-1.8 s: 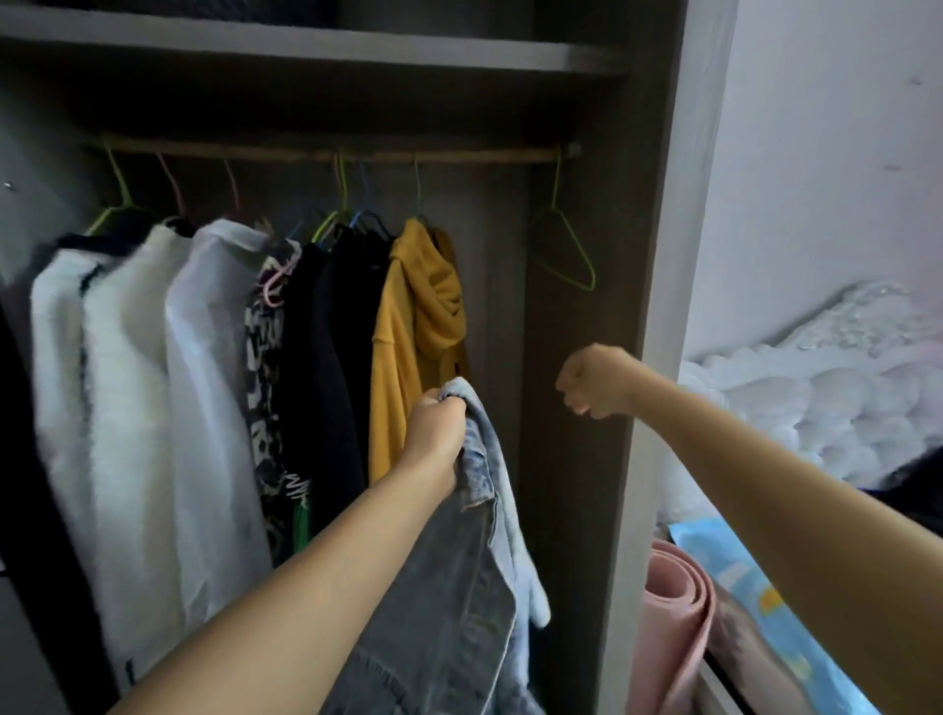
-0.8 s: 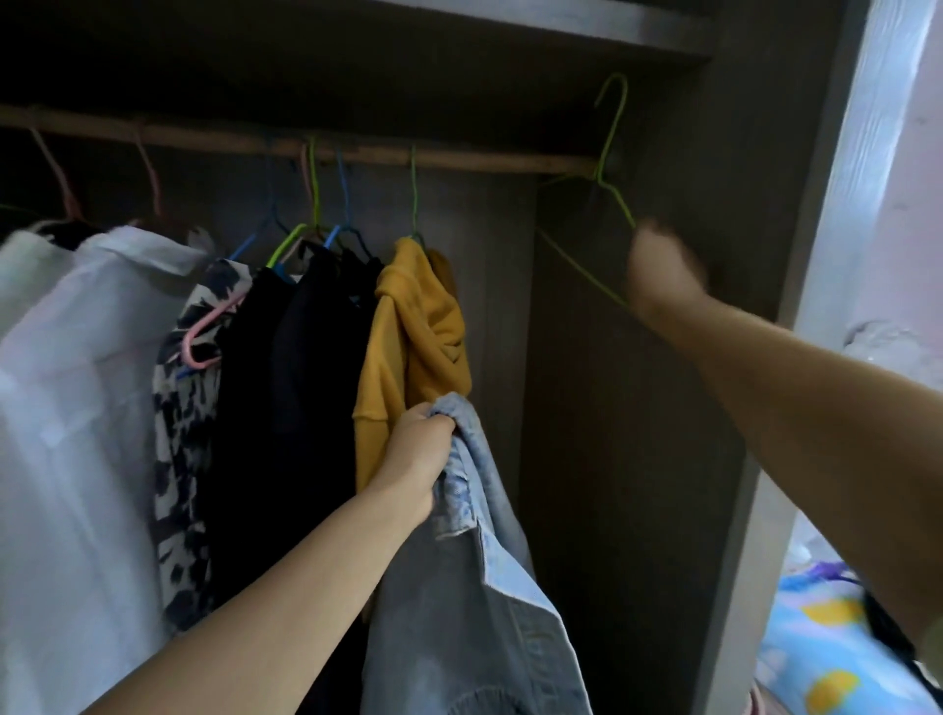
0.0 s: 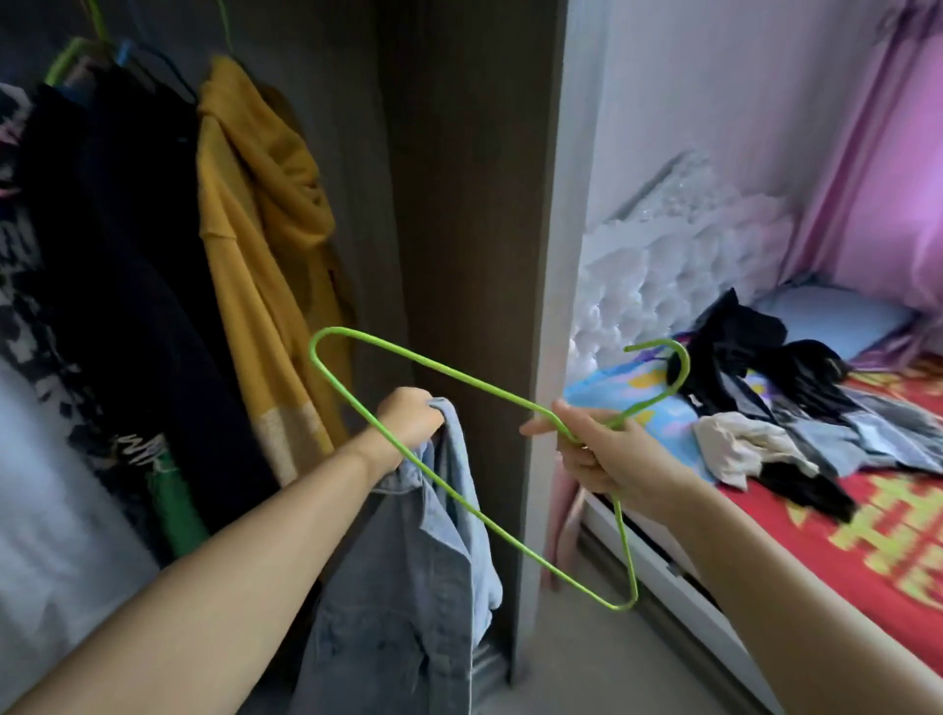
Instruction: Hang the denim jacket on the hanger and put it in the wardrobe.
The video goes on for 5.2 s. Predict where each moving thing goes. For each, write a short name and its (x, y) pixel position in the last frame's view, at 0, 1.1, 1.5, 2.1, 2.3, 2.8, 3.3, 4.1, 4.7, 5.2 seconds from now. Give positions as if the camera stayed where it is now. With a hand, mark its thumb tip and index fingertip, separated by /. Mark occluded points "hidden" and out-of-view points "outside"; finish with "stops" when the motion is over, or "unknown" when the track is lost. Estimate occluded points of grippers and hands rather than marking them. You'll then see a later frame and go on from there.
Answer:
light blue denim jacket: (405, 582) (717, 677) (722, 700) outside outside outside outside (764, 709) outside outside
green hanger: (523, 450) outside outside outside outside (935, 615) (746, 606) (844, 605) (799, 612) (763, 643)
left hand: (429, 418)/(434, 428) (780, 578)/(770, 532) (821, 580)/(790, 570) (771, 571)/(802, 601) (763, 578)/(730, 593) (740, 566)/(715, 553) (644, 566)/(602, 590) (669, 555)/(619, 584) (575, 555)/(580, 617) (693, 578)/(636, 585)
right hand: (555, 398)/(525, 427) (841, 571)/(839, 623) (881, 544)/(851, 549) outside/(691, 679) (705, 698)/(697, 676) (803, 598)/(803, 608) (880, 572)/(851, 567) (894, 546)/(926, 546) (923, 559)/(911, 549) (822, 591)/(782, 516)

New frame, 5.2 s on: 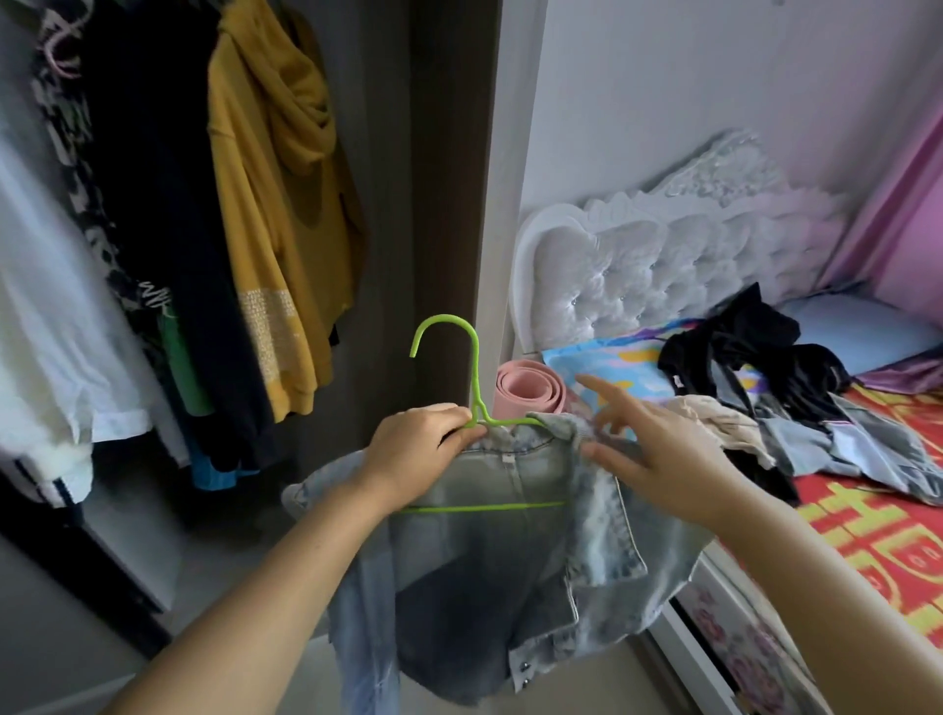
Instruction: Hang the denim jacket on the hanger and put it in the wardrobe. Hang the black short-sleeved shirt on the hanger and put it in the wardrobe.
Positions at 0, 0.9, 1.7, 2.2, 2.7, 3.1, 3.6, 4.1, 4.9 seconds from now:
light blue denim jacket: (501, 560) (511, 443) (396, 147) (345, 162) (292, 181) (232, 190) (277, 236) hidden hidden
green hanger: (483, 439) (465, 280) outside outside outside outside hidden hidden hidden
mustard yellow hoodie: (280, 214) (280, 214) (257, 155) (247, 145) (159, 141) (129, 66) (129, 66) hidden hidden
left hand: (487, 421)/(466, 435) (383, 311)/(380, 332) (254, 41)/outside (208, 44)/outside (131, 22)/outside outside (464, 276)/(468, 284) (711, 465)/(722, 464) outside
right hand: (572, 442)/(569, 393) (536, 284)/(538, 271) outside/(377, 10) outside outside outside/(305, 7) (497, 287)/(496, 285) (789, 552)/(797, 540) outside

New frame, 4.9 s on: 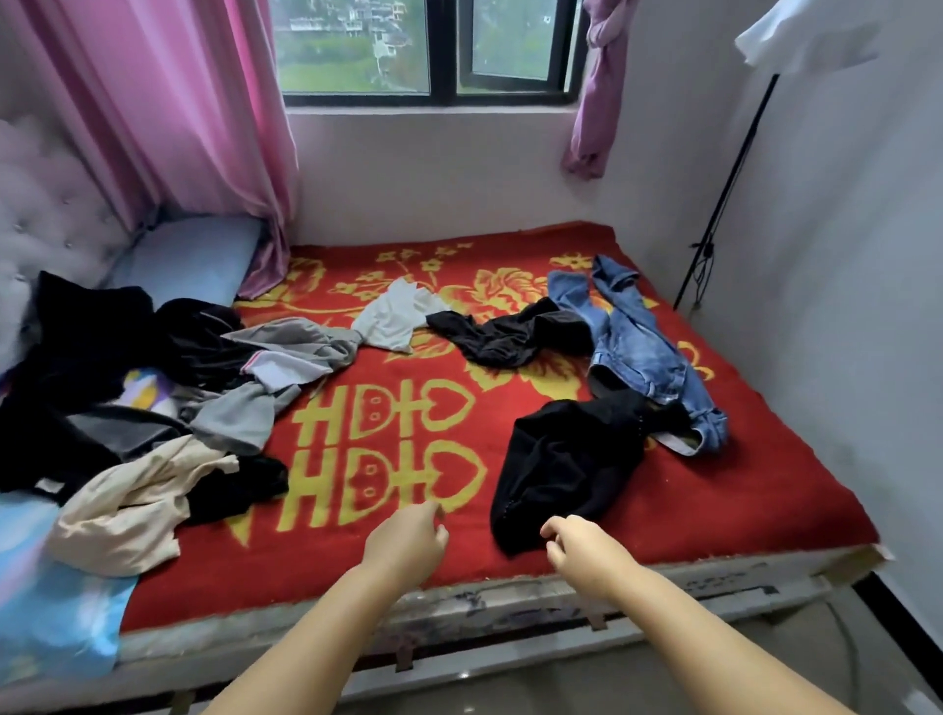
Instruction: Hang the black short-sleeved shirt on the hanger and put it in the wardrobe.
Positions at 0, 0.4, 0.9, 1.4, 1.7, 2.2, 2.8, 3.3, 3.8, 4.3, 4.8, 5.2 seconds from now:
black short-sleeved shirt: (508, 333) (508, 333) (508, 333) (508, 333) (513, 331) (476, 381) (417, 354) (363, 309) (166, 510) outside outside outside
left hand: (440, 514)/(441, 506) (455, 439)/(458, 440) (474, 404)/(470, 407) (470, 431)/(464, 418) (470, 433)/(464, 419) (427, 395)/(450, 400) (377, 358)/(381, 340) (167, 221)/(166, 211) outside unknown
right hand: (547, 535)/(539, 521) (542, 449)/(537, 451) (527, 390)/(524, 394) (522, 369)/(509, 343) (506, 354)/(503, 351) (450, 420)/(443, 420) (446, 352)/(443, 356) (329, 205)/(347, 236) (171, 434)/(86, 410) (143, 547)/(119, 559) (50, 649)/outside outside

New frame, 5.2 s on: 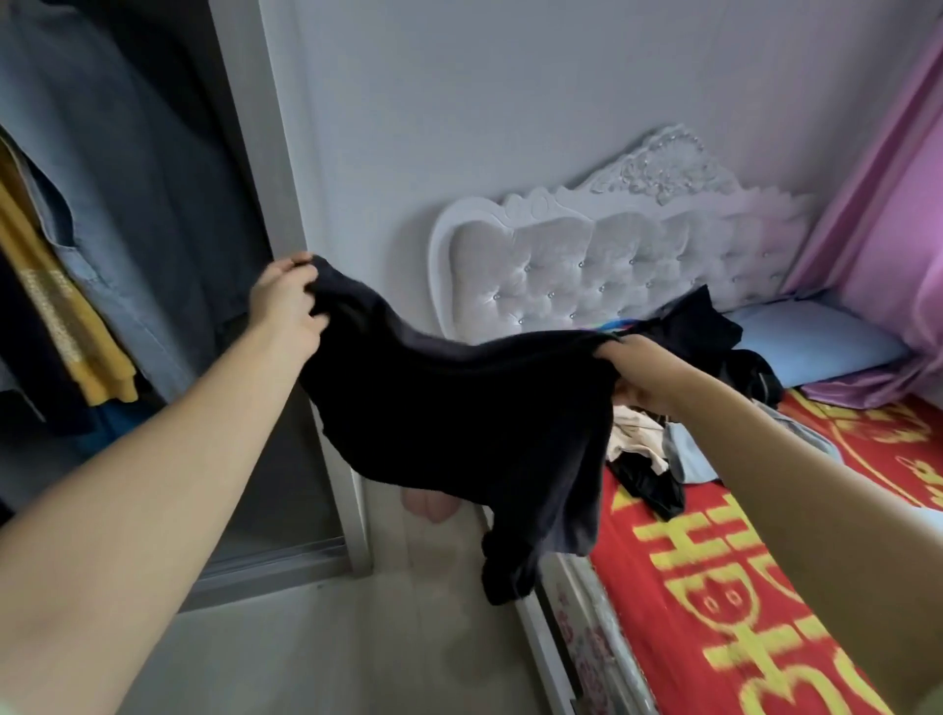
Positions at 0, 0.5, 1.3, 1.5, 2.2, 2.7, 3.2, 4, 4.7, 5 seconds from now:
black short-sleeved shirt: (471, 420) (556, 479) (463, 491) (467, 501) (508, 473) (474, 479) (364, 494) (103, 328) (121, 205) (99, 192)
left hand: (319, 278)/(318, 259) (463, 451)/(479, 389) (466, 287)/(504, 284) (482, 368)/(488, 299) (513, 383)/(543, 353) (458, 319)/(461, 318) (194, 385)/(198, 392) (16, 154)/(40, 158) (93, 106)/(112, 109) (97, 110)/(102, 112)
right hand: (589, 358)/(574, 359) (540, 318)/(527, 302) (506, 330)/(499, 347) (503, 326)/(489, 329) (537, 350)/(531, 344) (519, 440)/(508, 444) (455, 347)/(440, 357) (212, 236)/(216, 246) outside (247, 8)/(263, 19)

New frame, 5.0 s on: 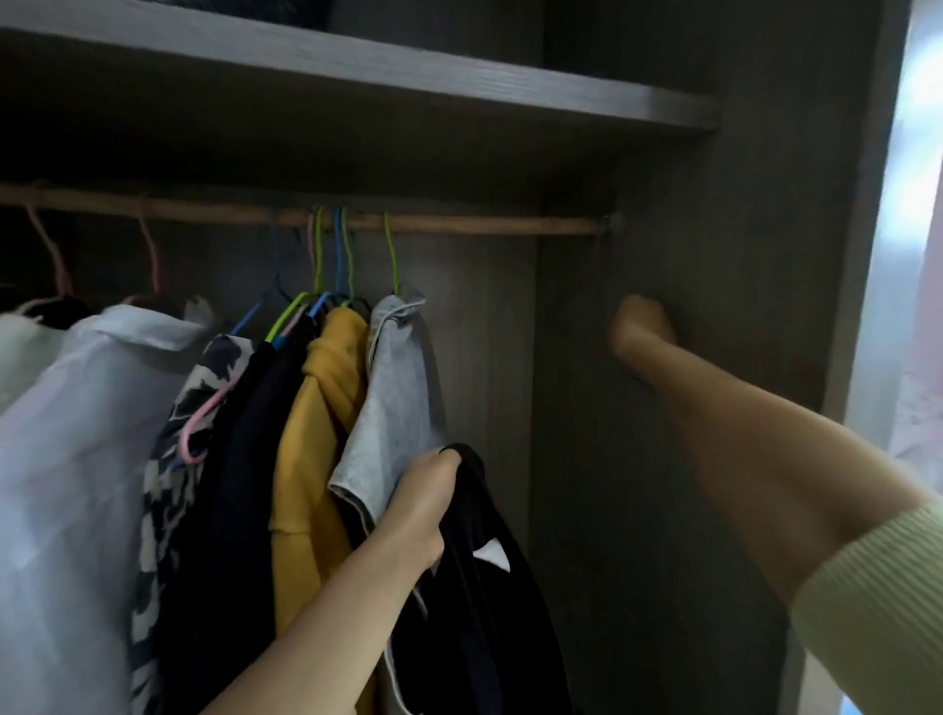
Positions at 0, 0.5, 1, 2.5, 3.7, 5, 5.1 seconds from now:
light blue denim jacket: (390, 420) (390, 420) (390, 420) (390, 420) (390, 420) (387, 479) (381, 483)
black short-sleeved shirt: (479, 612) outside outside outside outside (468, 487) (468, 491)
purple hanger: (607, 295) (577, 541) (742, 637) outside outside (460, 287) (458, 287)
left hand: (459, 459)/(475, 463) (468, 512)/(478, 527) (524, 643)/(524, 653) outside (642, 661)/outside (366, 350)/(375, 292) (360, 354)/(369, 293)
right hand: (628, 312)/(625, 319) (610, 477)/(589, 484) (827, 625)/(789, 673) outside outside (485, 338)/(488, 339) (476, 343)/(477, 345)

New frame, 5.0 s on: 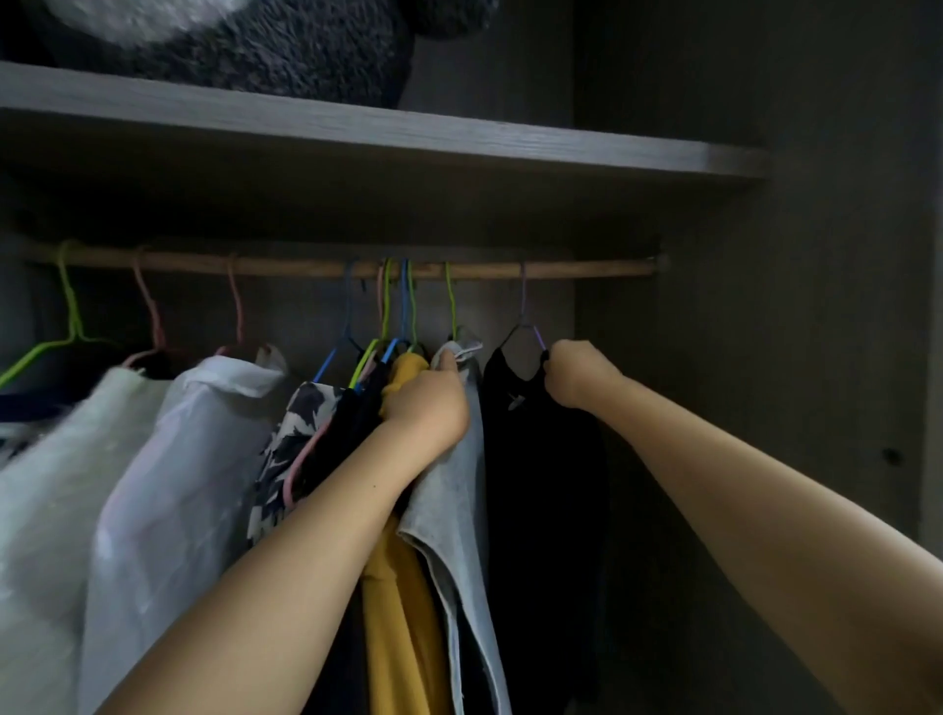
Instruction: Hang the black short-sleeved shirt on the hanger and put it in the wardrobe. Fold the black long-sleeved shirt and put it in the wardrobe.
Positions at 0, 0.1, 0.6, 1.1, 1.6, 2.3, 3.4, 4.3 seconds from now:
light blue denim jacket: (449, 523) (442, 527) (447, 620) (447, 620) hidden hidden hidden hidden
black short-sleeved shirt: (542, 531) (543, 535) (544, 627) (568, 571) hidden hidden hidden hidden
left hand: (438, 394)/(443, 338) (431, 398)/(436, 339) (561, 391)/(552, 365) outside unknown
right hand: (550, 380)/(550, 381) (541, 385)/(540, 386) (609, 363)/(621, 370) outside unknown

